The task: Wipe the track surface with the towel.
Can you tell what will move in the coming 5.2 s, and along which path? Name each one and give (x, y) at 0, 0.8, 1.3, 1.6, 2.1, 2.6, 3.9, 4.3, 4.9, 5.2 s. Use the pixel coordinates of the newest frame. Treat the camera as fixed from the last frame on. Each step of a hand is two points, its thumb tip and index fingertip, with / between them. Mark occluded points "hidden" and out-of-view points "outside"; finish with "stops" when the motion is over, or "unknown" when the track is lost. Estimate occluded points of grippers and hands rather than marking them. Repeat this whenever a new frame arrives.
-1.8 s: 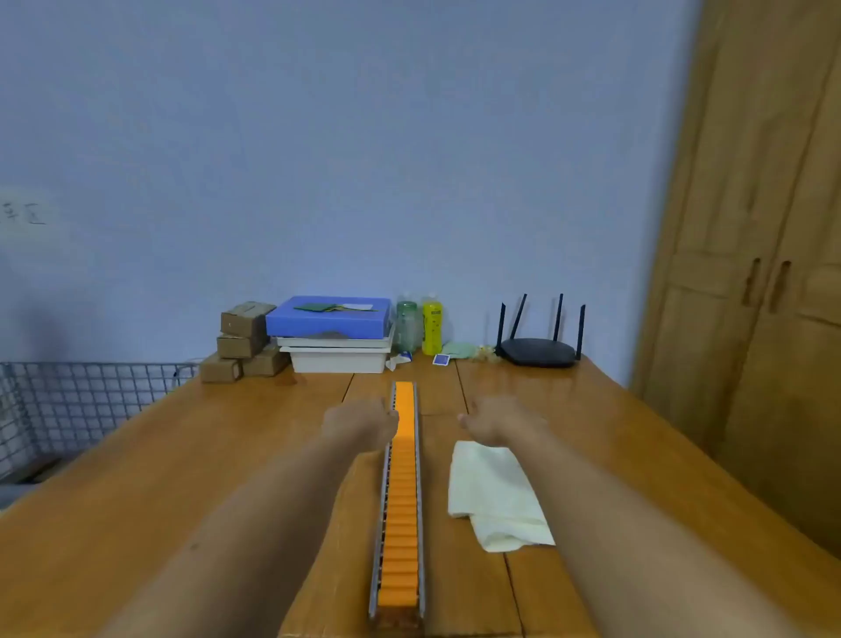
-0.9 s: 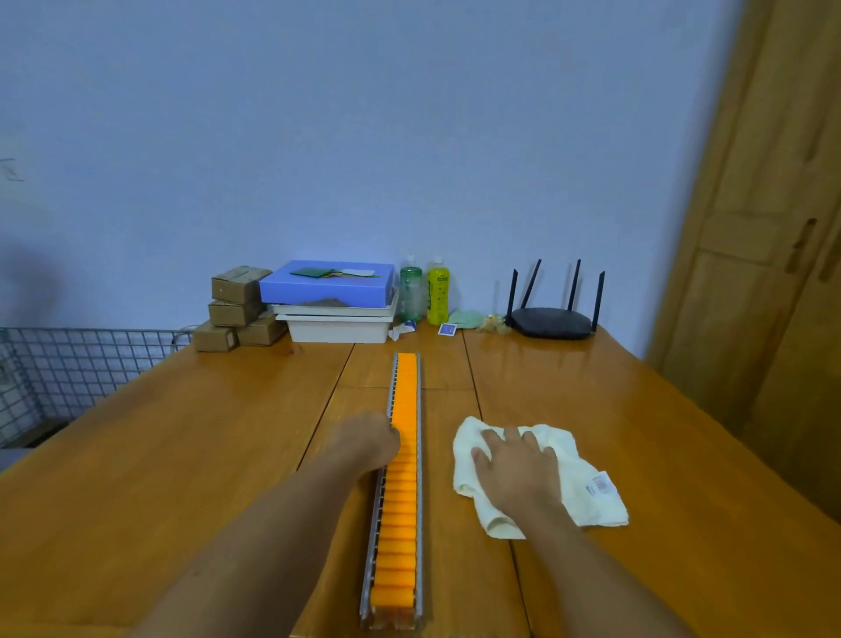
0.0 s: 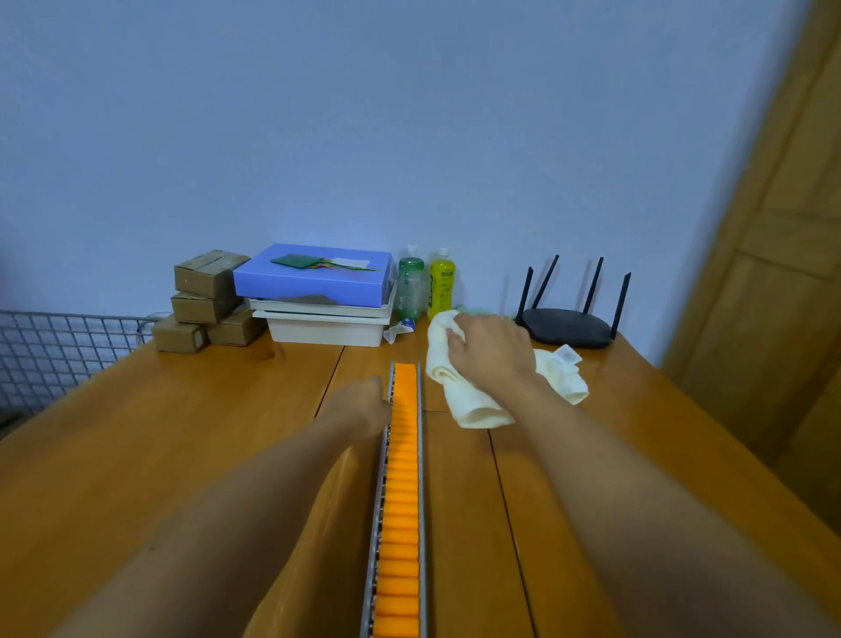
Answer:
white towel: (498, 374) (430, 377) (438, 384) (455, 389) (428, 383) (442, 398) (438, 432) (487, 455) (437, 468) (448, 478)
left hand: (387, 399)/(381, 390) (388, 381)/(389, 390) (391, 382)/(397, 379) (389, 382)/(393, 377) (383, 398)/(381, 405) (384, 404)/(391, 400) (381, 437)/(378, 444) (382, 441)/(384, 447) (377, 469)/(372, 495) (376, 476)/(377, 494)
right hand: (454, 328)/(462, 325) (397, 353)/(396, 346) (403, 360)/(404, 357) (421, 363)/(420, 356) (392, 358)/(394, 352) (409, 375)/(410, 373) (402, 406)/(402, 398) (450, 424)/(453, 427) (387, 431)/(393, 426) (399, 440)/(404, 436)

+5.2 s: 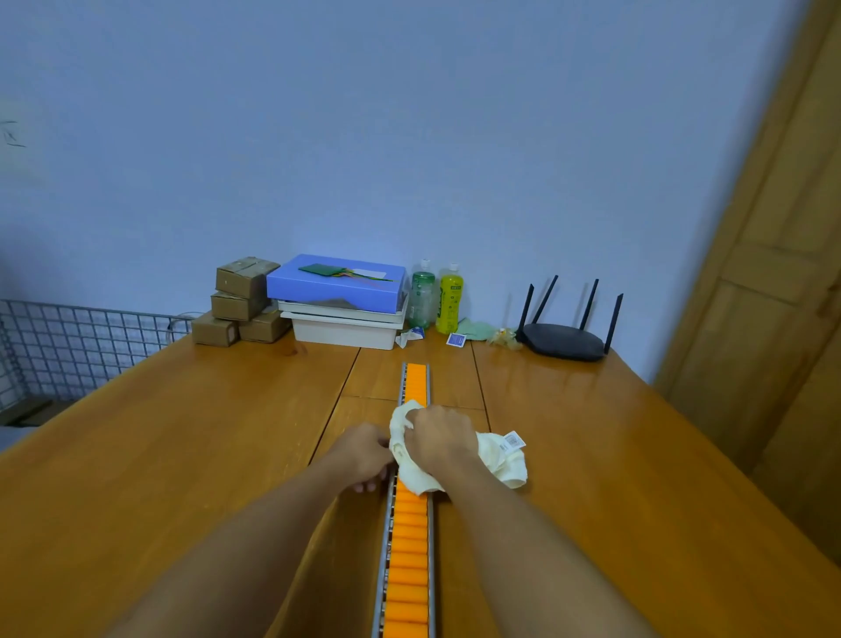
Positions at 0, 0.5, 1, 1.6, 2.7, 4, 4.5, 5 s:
white towel: (453, 451) (481, 453) (449, 468) (487, 485) (473, 536) (538, 490) (540, 456) (533, 489)
left hand: (392, 450)/(392, 465) (393, 460)/(394, 465) (387, 478)/(385, 494) (390, 498)/(387, 507) (375, 587)/(382, 607) (376, 527)/(373, 541) (399, 469)/(395, 479) (393, 462)/(391, 475)
right hand: (412, 420)/(416, 418) (446, 424)/(444, 423) (400, 441)/(408, 438) (440, 467)/(445, 468) (412, 545)/(423, 538) (491, 477)/(498, 462) (499, 425)/(506, 415) (486, 467)/(497, 441)

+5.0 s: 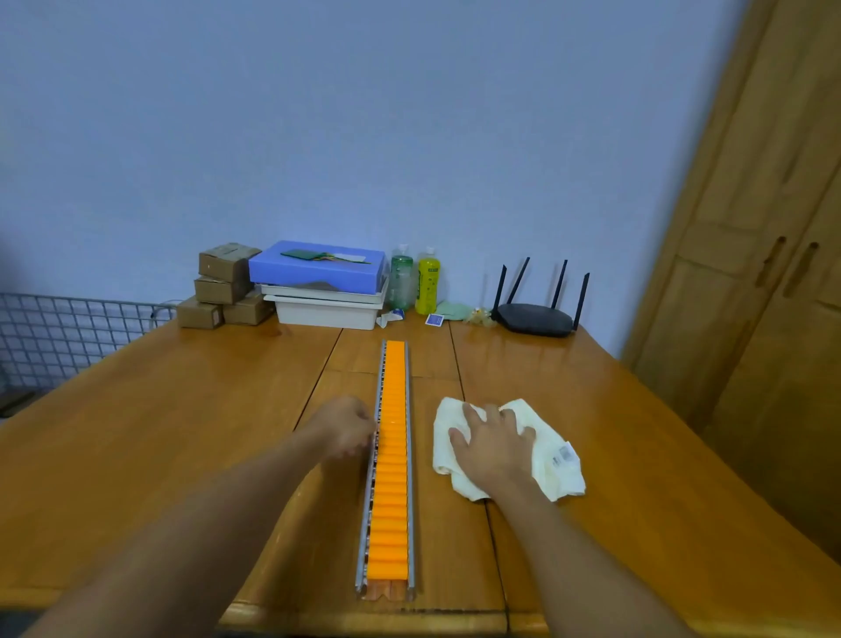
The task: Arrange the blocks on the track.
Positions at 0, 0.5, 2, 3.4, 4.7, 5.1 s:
left hand: (372, 422)/(370, 434) (370, 411)/(370, 422) (381, 354)/(381, 350) (379, 374)/(377, 376) (378, 419)/(374, 427) (375, 433)/(377, 413)
right hand: (456, 424)/(467, 402) (446, 412)/(465, 399) (385, 341)/(396, 336) (392, 363)/(400, 363) (397, 402)/(411, 421) (396, 418)/(410, 428)

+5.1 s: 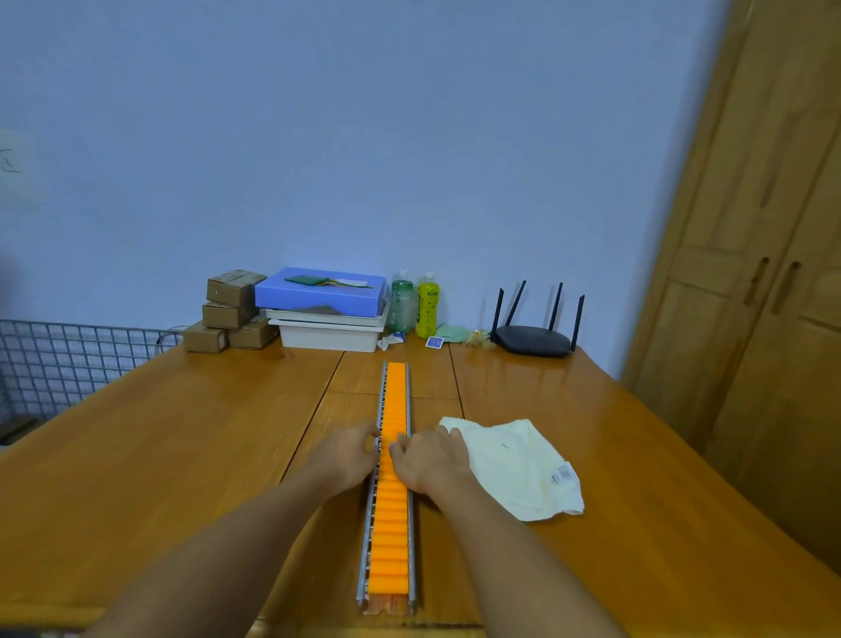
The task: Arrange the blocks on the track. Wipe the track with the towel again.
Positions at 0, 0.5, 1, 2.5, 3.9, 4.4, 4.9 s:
white towel: (510, 467) (510, 467) (510, 467) (510, 467) (503, 467) (500, 458) (469, 407)
left hand: (376, 450)/(378, 431) (373, 474)/(376, 461) (370, 518)/(375, 506) (353, 590)/(359, 573) (366, 432)/(364, 445) (373, 415)/(370, 434) (372, 387)/(372, 399)
right hand: (397, 435)/(410, 446) (398, 462)/(410, 467) (398, 503)/(415, 506) (411, 583)/(443, 578) (450, 439)/(470, 421) (455, 422)/(461, 415) (434, 373)/(440, 374)

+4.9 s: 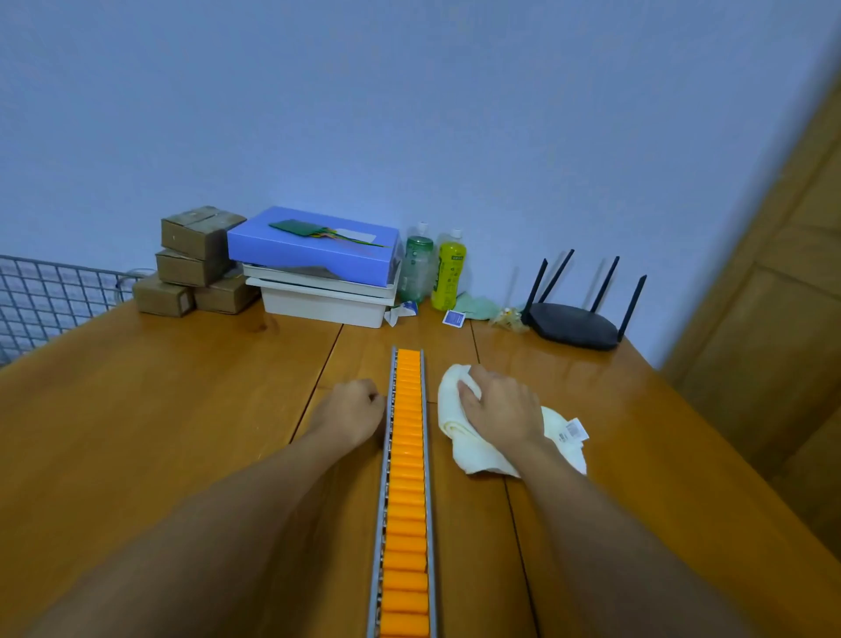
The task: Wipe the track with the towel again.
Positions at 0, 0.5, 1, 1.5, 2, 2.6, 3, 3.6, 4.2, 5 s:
white towel: (505, 428) (443, 372) (444, 381) (478, 383) (438, 393) (489, 414) (453, 414) (483, 441) (458, 459) (512, 488)
left hand: (378, 393)/(378, 410) (399, 364)/(392, 376) (391, 373)/(389, 377) (394, 371)/(390, 373) (390, 375)/(389, 384) (392, 378)/(391, 377) (388, 404)/(392, 408) (387, 417)/(390, 414) (377, 438)/(378, 452) (381, 468)/(380, 482)
right hand: (465, 381)/(471, 379) (400, 335)/(402, 329) (406, 346)/(408, 337) (439, 344)/(441, 339) (397, 356)/(396, 348) (443, 373)/(445, 364) (405, 373)/(404, 362) (435, 395)/(438, 387) (401, 411)/(406, 397) (454, 427)/(459, 414)

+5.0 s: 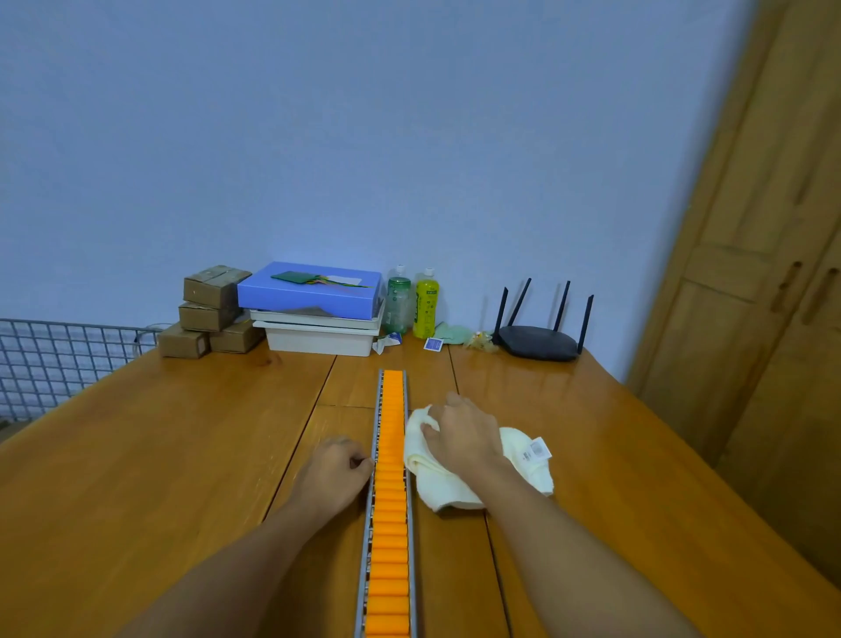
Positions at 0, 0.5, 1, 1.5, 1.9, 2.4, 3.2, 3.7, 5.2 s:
white towel: (474, 463) (425, 482) (468, 501) (451, 521) (477, 544) (480, 578) outside outside (460, 426)
left hand: (370, 456)/(369, 468) (346, 478)/(338, 499) (368, 481)/(368, 496) (365, 504)/(361, 528) (372, 503)/(372, 529) (362, 539)/(355, 573) (350, 621)/outside (352, 602)/(355, 624) (373, 397)/(373, 391)
right hand: (425, 417)/(430, 410) (371, 444)/(379, 431) (415, 456)/(422, 440) (393, 470)/(399, 454) (412, 497)/(419, 479) (407, 517)/(414, 493) (407, 601)/(417, 560) (443, 590)/(446, 553) (432, 386)/(431, 378)

